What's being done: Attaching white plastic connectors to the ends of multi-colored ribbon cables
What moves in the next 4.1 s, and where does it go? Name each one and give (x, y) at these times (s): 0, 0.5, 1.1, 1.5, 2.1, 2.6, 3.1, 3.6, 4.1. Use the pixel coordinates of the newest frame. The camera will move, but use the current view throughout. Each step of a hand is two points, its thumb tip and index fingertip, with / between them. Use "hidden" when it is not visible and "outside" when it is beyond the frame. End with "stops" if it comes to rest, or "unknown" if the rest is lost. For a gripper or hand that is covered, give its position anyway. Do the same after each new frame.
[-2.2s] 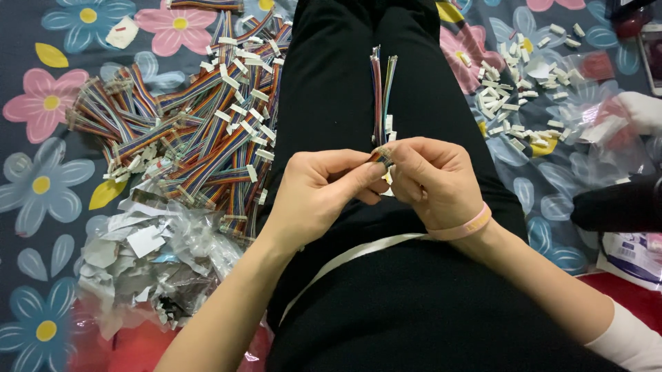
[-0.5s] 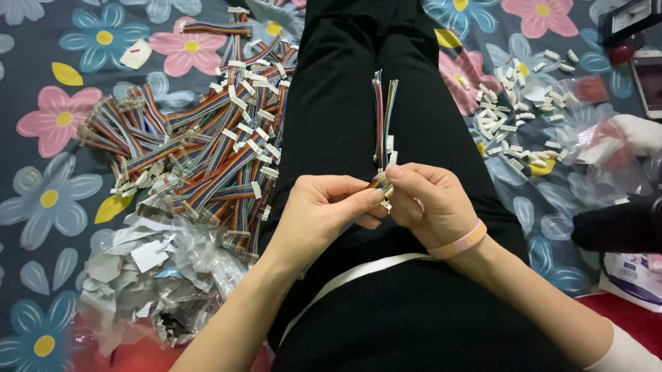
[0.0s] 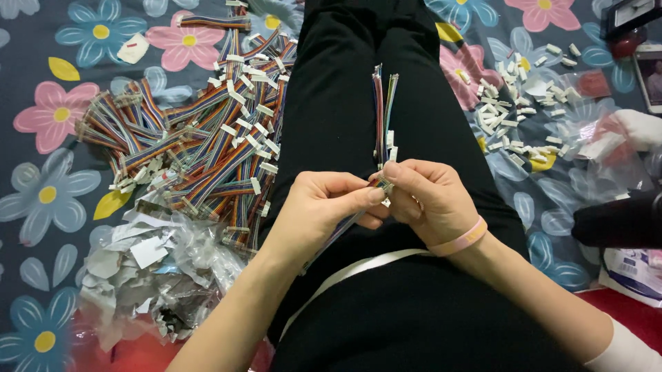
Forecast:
rainbow ribbon cable: (344, 224) (347, 225) (344, 222) (342, 219) (342, 219) (344, 217) (343, 217) (341, 217) (315, 224)
handful of white plastic connectors: (419, 199) (419, 197) (419, 201) hidden hidden hidden hidden hidden (400, 205)
left hand: (382, 194)/(387, 192) (385, 196)/(390, 194) (378, 193)/(384, 190) (370, 187)/(377, 184) (372, 189)/(379, 186) (374, 193)/(381, 187) (374, 193)/(381, 187) (379, 196)/(388, 193) (351, 198)/(361, 197)
right hand: (387, 164)/(383, 182) (389, 165)/(387, 184) (388, 170)/(380, 183) (385, 175)/(371, 176) (386, 177)/(374, 170) (380, 181)/(376, 174) (383, 181)/(376, 176) (381, 177)/(371, 174) (379, 194)/(362, 161)

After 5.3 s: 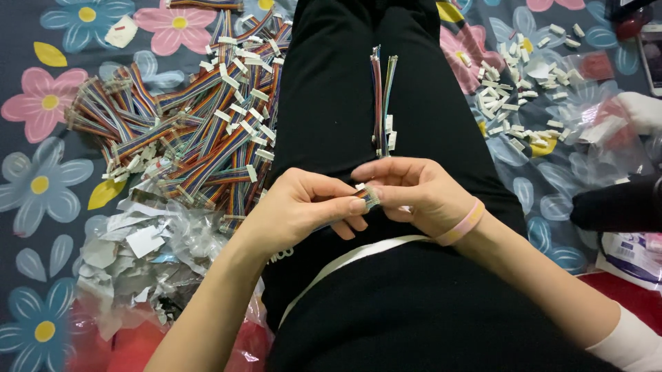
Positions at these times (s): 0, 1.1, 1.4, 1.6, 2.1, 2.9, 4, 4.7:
rainbow ribbon cable: (323, 222) (310, 228) (310, 225) (310, 225) (309, 226) (331, 218) (335, 193) (379, 114)
left hand: (363, 207)/(373, 206) (360, 214)/(366, 217) (360, 211)/(365, 214) (356, 213)/(362, 218) (354, 215)/(355, 222) (356, 204)/(355, 225) (358, 188)/(355, 195) (385, 138)/(375, 136)
right hand: (369, 195)/(356, 176) (378, 193)/(362, 184) (376, 196)/(361, 186) (374, 200)/(360, 188) (366, 202)/(358, 189) (360, 198)/(356, 188) (368, 180)/(364, 174) (394, 156)/(392, 157)

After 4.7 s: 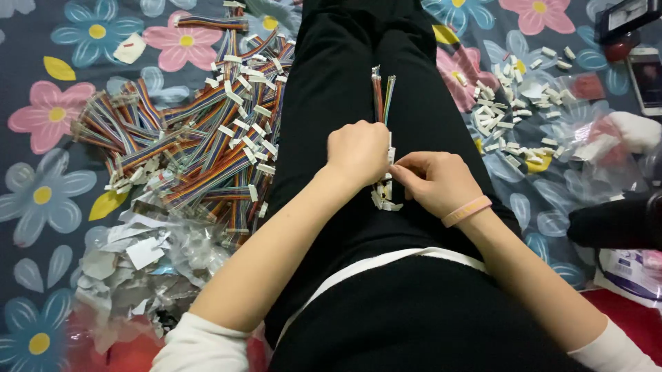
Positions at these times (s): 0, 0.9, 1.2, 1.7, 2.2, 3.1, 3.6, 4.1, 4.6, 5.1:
rainbow ribbon cable: hidden (373, 120) (375, 100) (351, 132) (328, 144) (342, 204) (379, 170) (362, 145) (352, 129) (341, 134)
left hand: (384, 152)/(375, 150) (400, 164)/(388, 163) (388, 166)/(387, 144) (377, 140)/(382, 138) (324, 92)/(340, 84) (374, 159)/(382, 157) (373, 125)/(410, 105) (372, 142)/(382, 144) (379, 170)/(386, 169) (362, 136)/(371, 136)
right hand: (393, 170)/(391, 170) (399, 153)/(387, 174) (383, 174)/(374, 169) (377, 189)/(379, 192) (364, 215)/(357, 215) (400, 148)/(384, 164) (383, 192)/(384, 208) (368, 187)/(366, 185) (369, 194)/(362, 191) (362, 198)/(362, 206)

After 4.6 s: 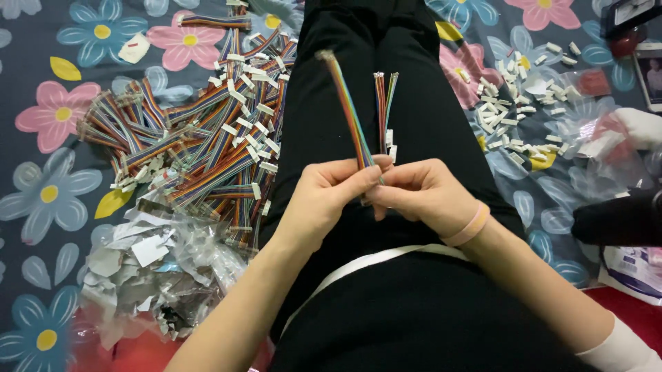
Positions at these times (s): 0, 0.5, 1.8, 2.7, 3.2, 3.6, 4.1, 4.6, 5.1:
rainbow ribbon cable: (354, 129) (343, 134) (344, 219) (341, 220) (342, 222) (342, 219) (340, 221) (339, 222) (340, 227)
left hand: (380, 169)/(388, 168) (363, 135)/(372, 136) (378, 192)/(384, 194) (377, 194)/(383, 197) (378, 201)/(384, 203) (378, 198)/(383, 198) (376, 198)/(382, 198) (375, 197)/(380, 197) (381, 202)/(386, 205)
right hand: (371, 194)/(364, 190) (364, 197)/(364, 206) (386, 172)/(377, 167) (376, 179)/(375, 175) (373, 187)/(375, 181) (374, 183)/(377, 178) (385, 173)/(374, 172) (380, 170)/(374, 169) (376, 171)/(366, 178)

